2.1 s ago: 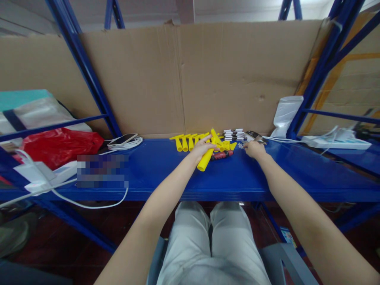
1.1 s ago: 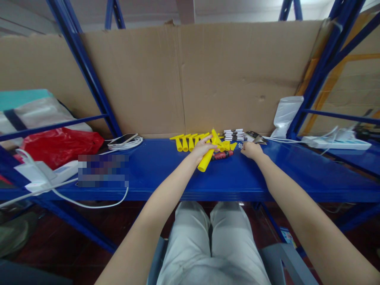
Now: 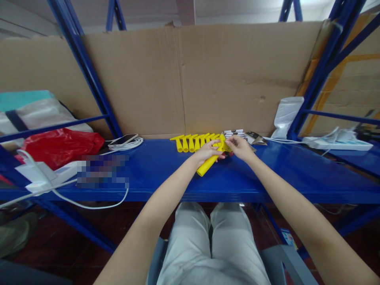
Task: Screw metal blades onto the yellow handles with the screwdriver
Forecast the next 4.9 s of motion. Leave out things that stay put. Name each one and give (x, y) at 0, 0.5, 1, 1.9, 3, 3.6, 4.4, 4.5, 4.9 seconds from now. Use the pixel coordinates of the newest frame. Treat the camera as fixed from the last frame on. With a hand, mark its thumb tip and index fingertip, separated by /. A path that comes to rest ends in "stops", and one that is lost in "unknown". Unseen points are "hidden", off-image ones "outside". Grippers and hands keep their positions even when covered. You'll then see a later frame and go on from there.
yellow scraper handle with head: (211, 159) (212, 159) (212, 158) (206, 152) (209, 157) stops
red and black screwdriver: (223, 155) (223, 155) (223, 155) (221, 147) (247, 132) (247, 132) (247, 132) (247, 132) (244, 132)
left hand: (223, 153)/(221, 140) (223, 155)/(223, 140) (222, 149)/(219, 136) (211, 143)/(202, 133) (217, 151)/(214, 140) (216, 150)/(214, 140) (216, 151)/(214, 140) stops
right hand: (224, 140)/(225, 142) (224, 140)/(227, 142) (226, 139)/(229, 138) (226, 142)/(230, 142) (266, 119)/(262, 127) (266, 120)/(261, 127) (265, 120)/(260, 127) (265, 120)/(260, 126) (262, 123)/(259, 125)

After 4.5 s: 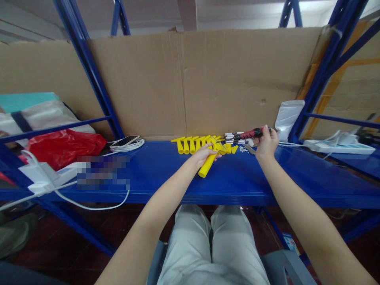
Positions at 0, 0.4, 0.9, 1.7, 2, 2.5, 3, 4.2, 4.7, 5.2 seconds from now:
red and black screwdriver: (248, 135) (245, 135) (240, 134) (238, 135) (237, 133) stops
left hand: (218, 153)/(215, 142) (217, 153)/(212, 140) (213, 150)/(207, 137) (210, 150)/(205, 138) stops
right hand: (266, 123)/(261, 129) (263, 126)/(260, 128) (259, 123)/(255, 125) (253, 124)/(253, 131) (252, 124)/(254, 133) (252, 124)/(251, 132) (253, 124)/(252, 132) (249, 125)/(251, 132) (252, 125)/(250, 130) (246, 127)/(249, 133)

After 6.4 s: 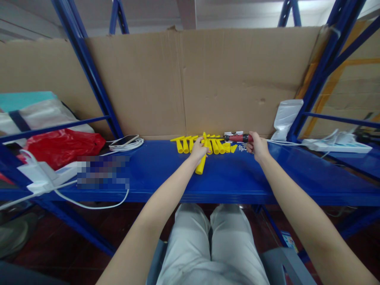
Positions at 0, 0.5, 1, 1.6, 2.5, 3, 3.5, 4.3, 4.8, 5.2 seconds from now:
red and black screwdriver: (236, 138) (235, 143) (226, 151) (223, 153) stops
black and white card sleeve: hidden hidden (254, 138) (254, 138) (252, 138) (250, 138) (240, 139) (213, 140) (215, 134) (215, 140)
left hand: (209, 149)/(205, 137) (207, 147)/(201, 133) (209, 150)/(206, 140) (208, 149)/(204, 142) (203, 149)/(204, 152) (204, 149)/(204, 150) (204, 149)/(205, 151) (210, 132)/(217, 139) (209, 140)/(210, 142) (211, 148)/(210, 147)
right hand: (248, 130)/(254, 138) (248, 134)/(251, 138) (234, 144)/(236, 149) (233, 150)/(239, 155) (247, 143)/(247, 146) (251, 142)/(252, 138) unknown

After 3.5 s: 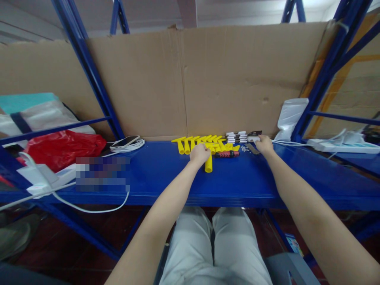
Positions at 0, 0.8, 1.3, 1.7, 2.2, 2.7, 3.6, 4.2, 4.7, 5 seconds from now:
yellow scraper handle with head: (208, 158) (210, 160) (210, 160) (210, 160) (210, 160) (210, 160) (210, 158) (187, 142) (201, 141) (202, 142)
black and white card sleeve: (243, 139) (215, 141) (218, 134) (217, 141) (217, 142) (216, 136) (230, 132) (225, 135) (223, 138) (219, 141)
left hand: (206, 150)/(207, 152) (213, 133)/(220, 140) (211, 140)/(212, 143) (213, 149)/(212, 148) (213, 149)/(213, 148) (209, 144)/(210, 143) (215, 153)/(209, 153) (188, 135)/(189, 138) (200, 135)/(201, 138) (200, 134)/(202, 137)

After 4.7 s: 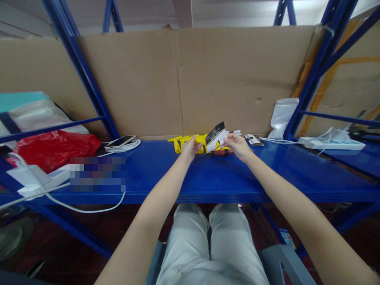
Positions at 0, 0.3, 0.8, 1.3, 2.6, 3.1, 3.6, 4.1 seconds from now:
yellow scraper handle with head: (197, 140) (197, 141) (215, 146) (220, 156) (226, 157) (225, 161) (229, 162) (230, 161)
black and white card sleeve: (217, 137) (213, 139) (209, 137) (212, 136) (212, 141) (208, 144) (210, 147) (210, 146)
left hand: (196, 134)/(196, 138) (196, 133)/(197, 136) (203, 137)/(202, 136) (208, 141)/(210, 139) (207, 143)/(202, 137) (203, 145)/(200, 137) (205, 147)/(206, 141) (206, 147)/(206, 140)
right hand: (223, 139)/(225, 139) (221, 141)/(223, 141) (219, 140)/(225, 142) (221, 139)/(226, 140) (222, 141)/(226, 140) (213, 152)/(214, 146) (216, 156)/(210, 152) (217, 155)/(209, 153)

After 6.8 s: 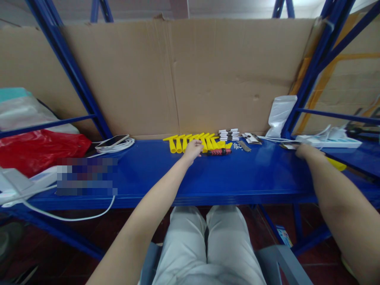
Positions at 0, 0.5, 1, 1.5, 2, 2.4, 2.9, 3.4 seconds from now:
yellow scraper handle with head: hidden (336, 164) (324, 160) stops
yellow T-shaped handle: (172, 144) (172, 144) (172, 144) (172, 144) (171, 141) (172, 142) (174, 141) (188, 131)
left hand: (202, 146)/(203, 143) (203, 147)/(204, 144) (202, 146)/(204, 145) (199, 148)/(201, 146) (178, 146)/(170, 138) (175, 143)/(165, 140) (176, 143)/(169, 137) (185, 139)/(178, 129)

